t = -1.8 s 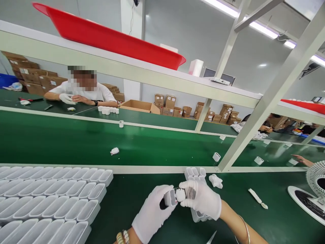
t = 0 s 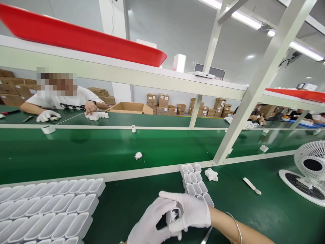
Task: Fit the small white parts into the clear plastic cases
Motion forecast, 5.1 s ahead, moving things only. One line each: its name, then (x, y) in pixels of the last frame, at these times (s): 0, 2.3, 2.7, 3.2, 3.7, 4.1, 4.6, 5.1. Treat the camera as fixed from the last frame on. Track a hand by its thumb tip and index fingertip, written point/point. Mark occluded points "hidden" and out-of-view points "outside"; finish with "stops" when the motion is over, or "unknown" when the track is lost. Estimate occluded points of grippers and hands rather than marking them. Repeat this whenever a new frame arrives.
small white plastic case: (173, 218) (197, 153) (197, 153) (197, 153) (197, 153) (197, 153) hidden hidden
small white plastic case: hidden (169, 201) (167, 201) (166, 202) (166, 205) (165, 203) (165, 203) (172, 215)
white insert with circuit board: (138, 156) hidden (174, 197) (172, 200) (172, 202) (171, 197) (169, 199) (175, 213)
left hand: (173, 226)/(175, 205) (170, 206)/(172, 192) (169, 206)/(168, 192) (170, 206)/(168, 191) (168, 208)/(169, 194) (169, 206)/(168, 193) (167, 207)/(166, 194) (170, 221)/(175, 206)

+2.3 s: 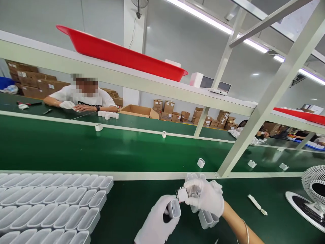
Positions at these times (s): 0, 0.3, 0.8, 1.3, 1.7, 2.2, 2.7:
small white plastic case: (174, 208) (172, 208) (171, 209) (171, 211) (171, 210) (170, 210) (178, 223)
white insert with circuit board: hidden (184, 203) (182, 206) (180, 208) (179, 203) (178, 205) (183, 221)
left hand: (175, 214)/(177, 199) (175, 214)/(174, 199) (175, 213)/(174, 198) (174, 215)/(175, 201) (175, 213)/(173, 200) (173, 214)/(172, 201) (175, 229)/(181, 213)

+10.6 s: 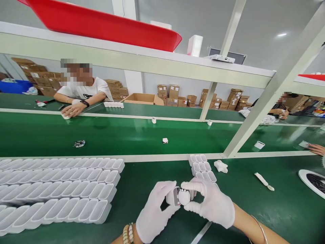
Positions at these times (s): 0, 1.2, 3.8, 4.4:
small white plastic case: (173, 197) (172, 195) (199, 140) (199, 140)
white insert with circuit board: (165, 140) (165, 140) (199, 162) (188, 189)
left hand: (173, 201)/(176, 185) (173, 199)/(175, 185) (180, 196)/(180, 181) (179, 195)/(181, 182)
right hand: (185, 206)/(179, 191) (186, 202)/(184, 195) (192, 175)/(190, 168) (190, 200)/(186, 192)

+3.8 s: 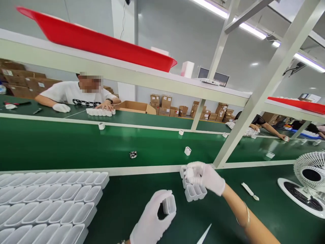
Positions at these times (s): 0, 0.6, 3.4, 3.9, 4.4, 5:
small white plastic case: (169, 204) (166, 205) hidden hidden (229, 156) (229, 156)
white insert with circuit board: (190, 174) (178, 203) hidden hidden hidden hidden
white insert with circuit board: (133, 155) (133, 155) hidden hidden (177, 186) (176, 200)
right hand: (183, 188)/(180, 180) (180, 216)/(176, 207) unknown

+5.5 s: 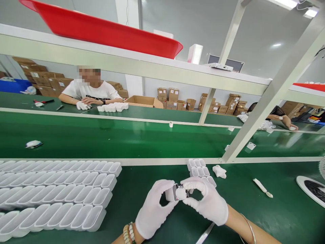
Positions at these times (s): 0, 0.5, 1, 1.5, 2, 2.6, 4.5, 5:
small white plastic case: (172, 194) (169, 195) (170, 195) (170, 197) (180, 208) (203, 177) (185, 147) (185, 147)
white insert with circuit board: (181, 193) (180, 194) (180, 193) (179, 193) (182, 203) hidden hidden hidden
left hand: (173, 196)/(174, 186) (173, 197)/(175, 186) (173, 197)/(175, 187) (174, 198)/(176, 189) (179, 213)/(180, 198) (181, 194)/(177, 180) unknown
right hand: (184, 198)/(184, 189) (184, 197)/(181, 189) (184, 197)/(179, 192) (181, 201)/(175, 196) (174, 213)/(172, 180) (193, 174)/(189, 168) unknown

